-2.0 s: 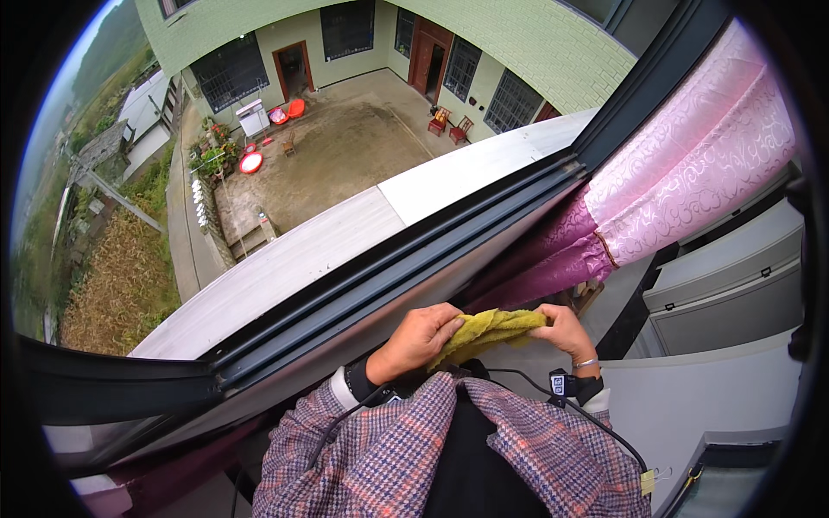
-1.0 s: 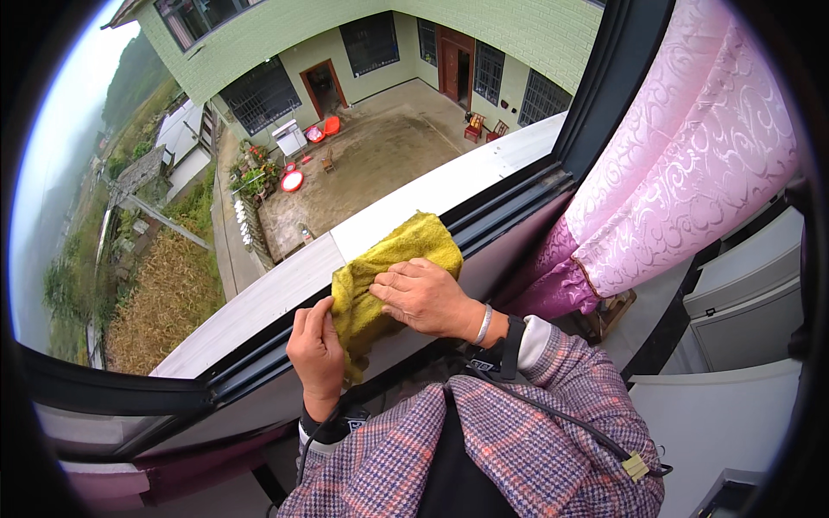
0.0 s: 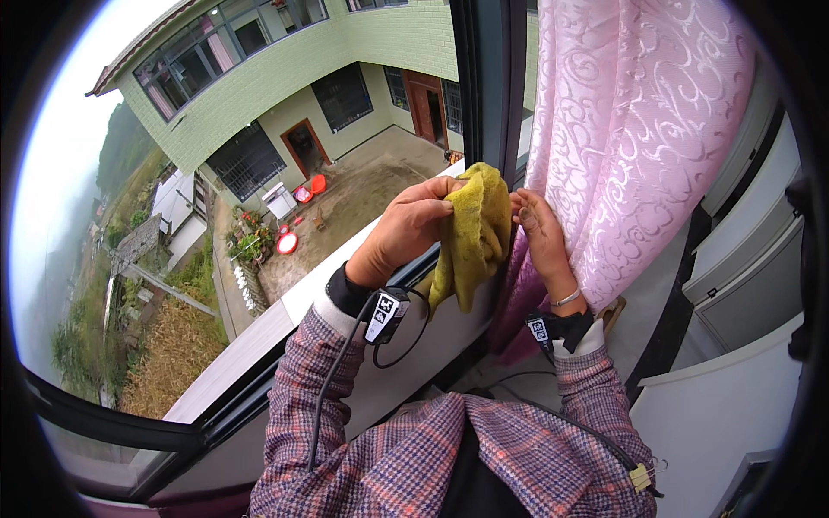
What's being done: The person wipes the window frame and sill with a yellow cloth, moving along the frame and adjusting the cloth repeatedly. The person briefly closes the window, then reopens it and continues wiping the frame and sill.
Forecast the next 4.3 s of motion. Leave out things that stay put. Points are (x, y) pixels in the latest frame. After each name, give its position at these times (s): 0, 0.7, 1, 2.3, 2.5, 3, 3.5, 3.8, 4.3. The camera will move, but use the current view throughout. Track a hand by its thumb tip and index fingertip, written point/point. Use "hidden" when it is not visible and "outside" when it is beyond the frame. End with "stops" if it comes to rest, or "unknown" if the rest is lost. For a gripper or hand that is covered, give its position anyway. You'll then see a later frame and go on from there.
yellow cloth: (474, 233) (466, 287) (466, 304) (481, 260) (474, 267) (476, 268) (478, 269) (481, 268) (485, 270)
left hand: (448, 202)/(463, 198) (451, 296)/(481, 269) (443, 252)/(463, 255) (468, 182)/(465, 169) (459, 192)/(462, 188) (459, 204)/(474, 195) (459, 208)/(475, 198) (456, 206)/(470, 197) (462, 210)/(474, 199)
right hand: (517, 210)/(510, 195) (496, 284)/(485, 236) (487, 324)/(472, 313) (489, 330)/(490, 318) (479, 330)/(481, 318) (480, 326)/(482, 314) (476, 324)/(477, 311) (484, 326)/(486, 313) (491, 329)/(493, 315)

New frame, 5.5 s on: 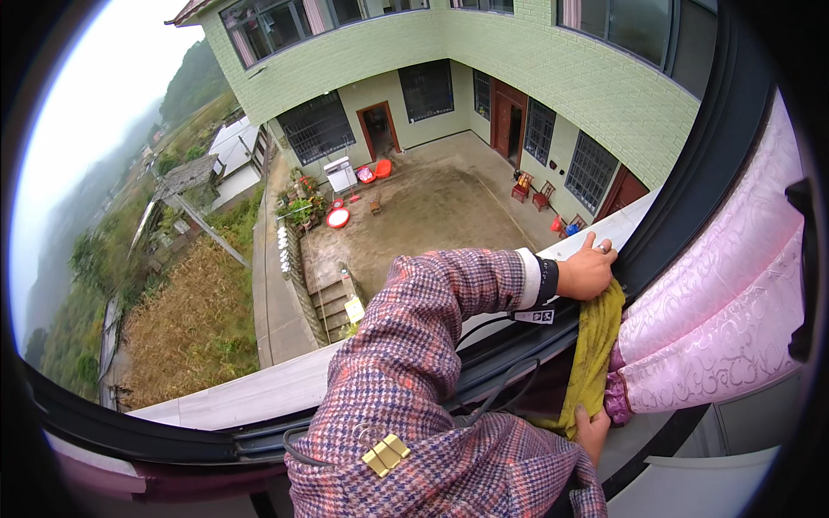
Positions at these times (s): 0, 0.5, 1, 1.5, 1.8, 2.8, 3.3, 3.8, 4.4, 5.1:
yellow cloth: (593, 352) (599, 397) (588, 427) (604, 335) (589, 345) (590, 355) (599, 388) (613, 390) (585, 346) (586, 333)
left hand: (595, 284)/(592, 278) (622, 345)/(639, 339) (587, 381)/(590, 378) (603, 260)/(618, 263) (592, 277)/(596, 275) (600, 278)/(596, 274) (629, 343)/(644, 341) (621, 348)/(631, 353) (599, 289)/(599, 288) (597, 272)/(605, 268)
right hand: (580, 407)/(582, 394) (600, 429)/(600, 415) (588, 457)/(585, 450) (585, 393)/(587, 382) (573, 387)/(577, 378) (578, 392)/(585, 375) (594, 423)/(598, 403) (591, 438)/(589, 425) (579, 387)/(583, 370) (571, 385)/(574, 371)

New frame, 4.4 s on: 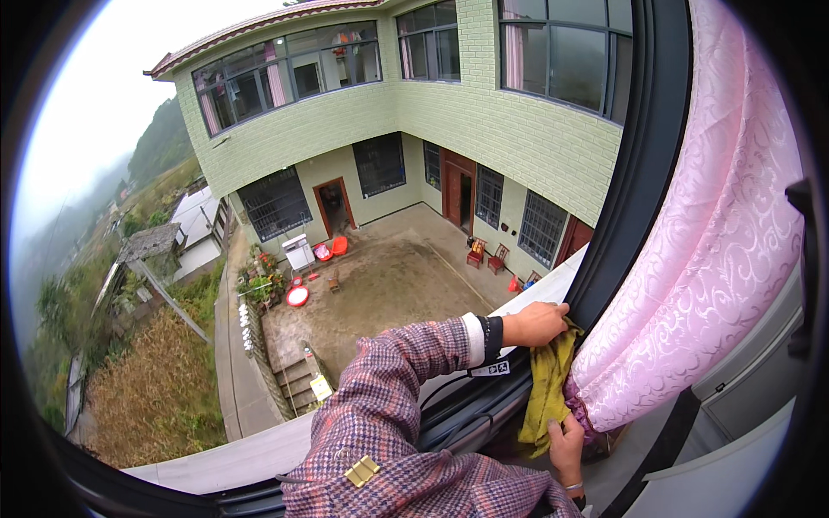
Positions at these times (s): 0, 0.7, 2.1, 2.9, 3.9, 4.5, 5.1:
yellow cloth: (548, 385) (547, 373) (563, 389) (560, 383) (559, 394) (581, 441) (565, 404)
left hand: (553, 333)/(553, 332) (548, 318)/(555, 314) (562, 338)/(560, 333) (548, 337)/(549, 331) (556, 333)/(552, 329) (569, 397)/(590, 394) (566, 321)/(580, 323)
right hand: (550, 420)/(550, 406) (541, 420)/(542, 408) (553, 429)/(555, 417) (559, 429)/(560, 416) (564, 431)/(567, 415) (594, 455)/(586, 446) (588, 436)/(583, 424)

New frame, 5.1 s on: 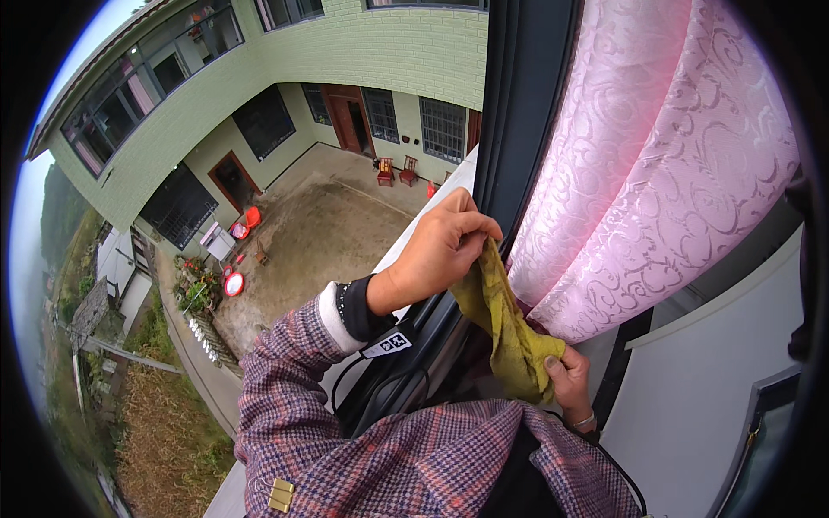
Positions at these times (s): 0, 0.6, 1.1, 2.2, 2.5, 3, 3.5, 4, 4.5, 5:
yellow cloth: (508, 330) (483, 299) (481, 287) (497, 332) (524, 320) (579, 358) (600, 344) (543, 353) (494, 329) (484, 298)
left hand: (476, 238)/(494, 237) (456, 245)/(464, 234) (463, 242)/(457, 236) (488, 303)/(523, 281) (500, 306)/(537, 266) (515, 314)/(535, 312) (524, 301)/(538, 322) (462, 332)/(499, 313) (443, 276)/(467, 274) (446, 247)/(457, 236)
right hand: (547, 354)/(538, 340) (491, 336)/(493, 327) (483, 332)/(485, 321) (525, 358)/(519, 347) (572, 363)/(562, 345) (640, 361)/(621, 327) (676, 336)/(648, 299) (641, 348)/(620, 324) (548, 360)/(534, 345) (504, 325)/(496, 314)

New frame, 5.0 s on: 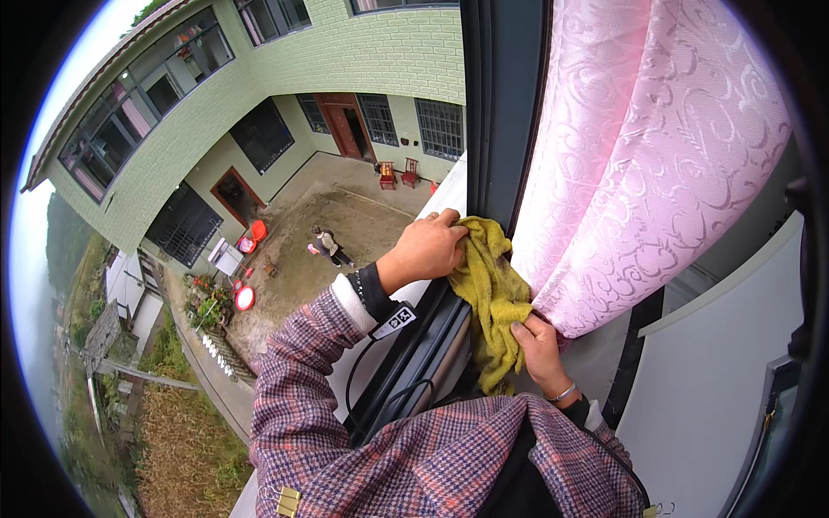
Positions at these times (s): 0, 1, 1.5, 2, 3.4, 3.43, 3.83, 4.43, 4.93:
yellow cloth: (491, 298) (495, 290) (499, 299) (511, 370) (483, 301) (483, 301) (480, 307) (507, 348) (485, 313)
left hand: (449, 249)/(460, 237) (458, 241)/(462, 237) (463, 236)/(466, 227) (481, 361)/(512, 350) (459, 246)/(458, 238) (460, 243)/(459, 236) (454, 238)/(451, 237) (466, 347)/(487, 336) (447, 261)/(451, 248)
right hand: (513, 324)/(504, 313) (507, 329)/(499, 313) (520, 333)/(514, 316) (544, 368)/(535, 364) (496, 352)/(506, 352) (494, 352)/(505, 353) (499, 354)/(511, 355) (523, 357)/(527, 359) (516, 359)/(523, 360)

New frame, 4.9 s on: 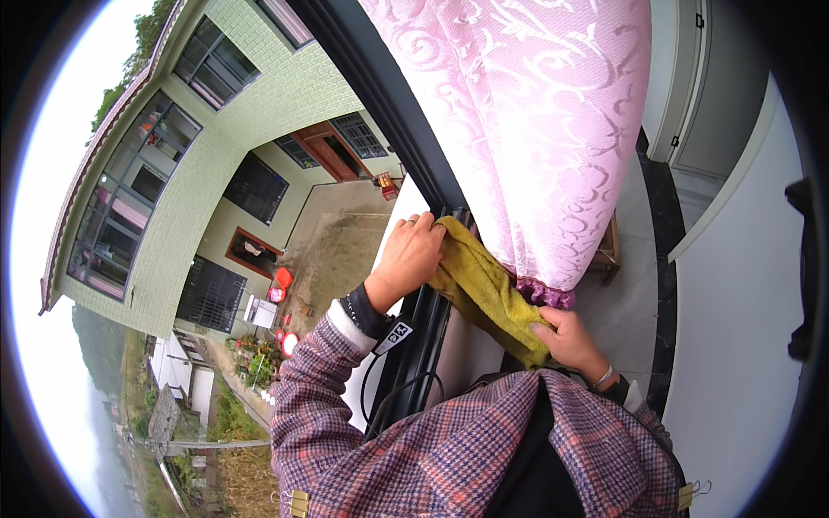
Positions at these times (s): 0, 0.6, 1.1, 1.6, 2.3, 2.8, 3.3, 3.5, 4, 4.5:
yellow cloth: (487, 290) (485, 284) (480, 282) (497, 300) (488, 280) (482, 271) (476, 268) (479, 267) (468, 271) (466, 279)
left hand: (436, 253)/(435, 239) (444, 240)/(448, 221) (447, 236)/(449, 221) (453, 280)/(464, 264) (435, 224)/(451, 205) (435, 229)/(438, 227) (436, 236)/(436, 231) (424, 237)/(432, 238) (425, 236)/(435, 230) (433, 233)/(440, 222)
right hand: (532, 326)/(540, 325) (522, 323)/(535, 324) (510, 321)/(522, 321) (523, 326)/(533, 324) (526, 322)/(531, 319) (507, 316)/(515, 316) (496, 314)/(504, 307) (505, 311)/(513, 306) (491, 306)/(494, 308) (491, 316)/(493, 315)

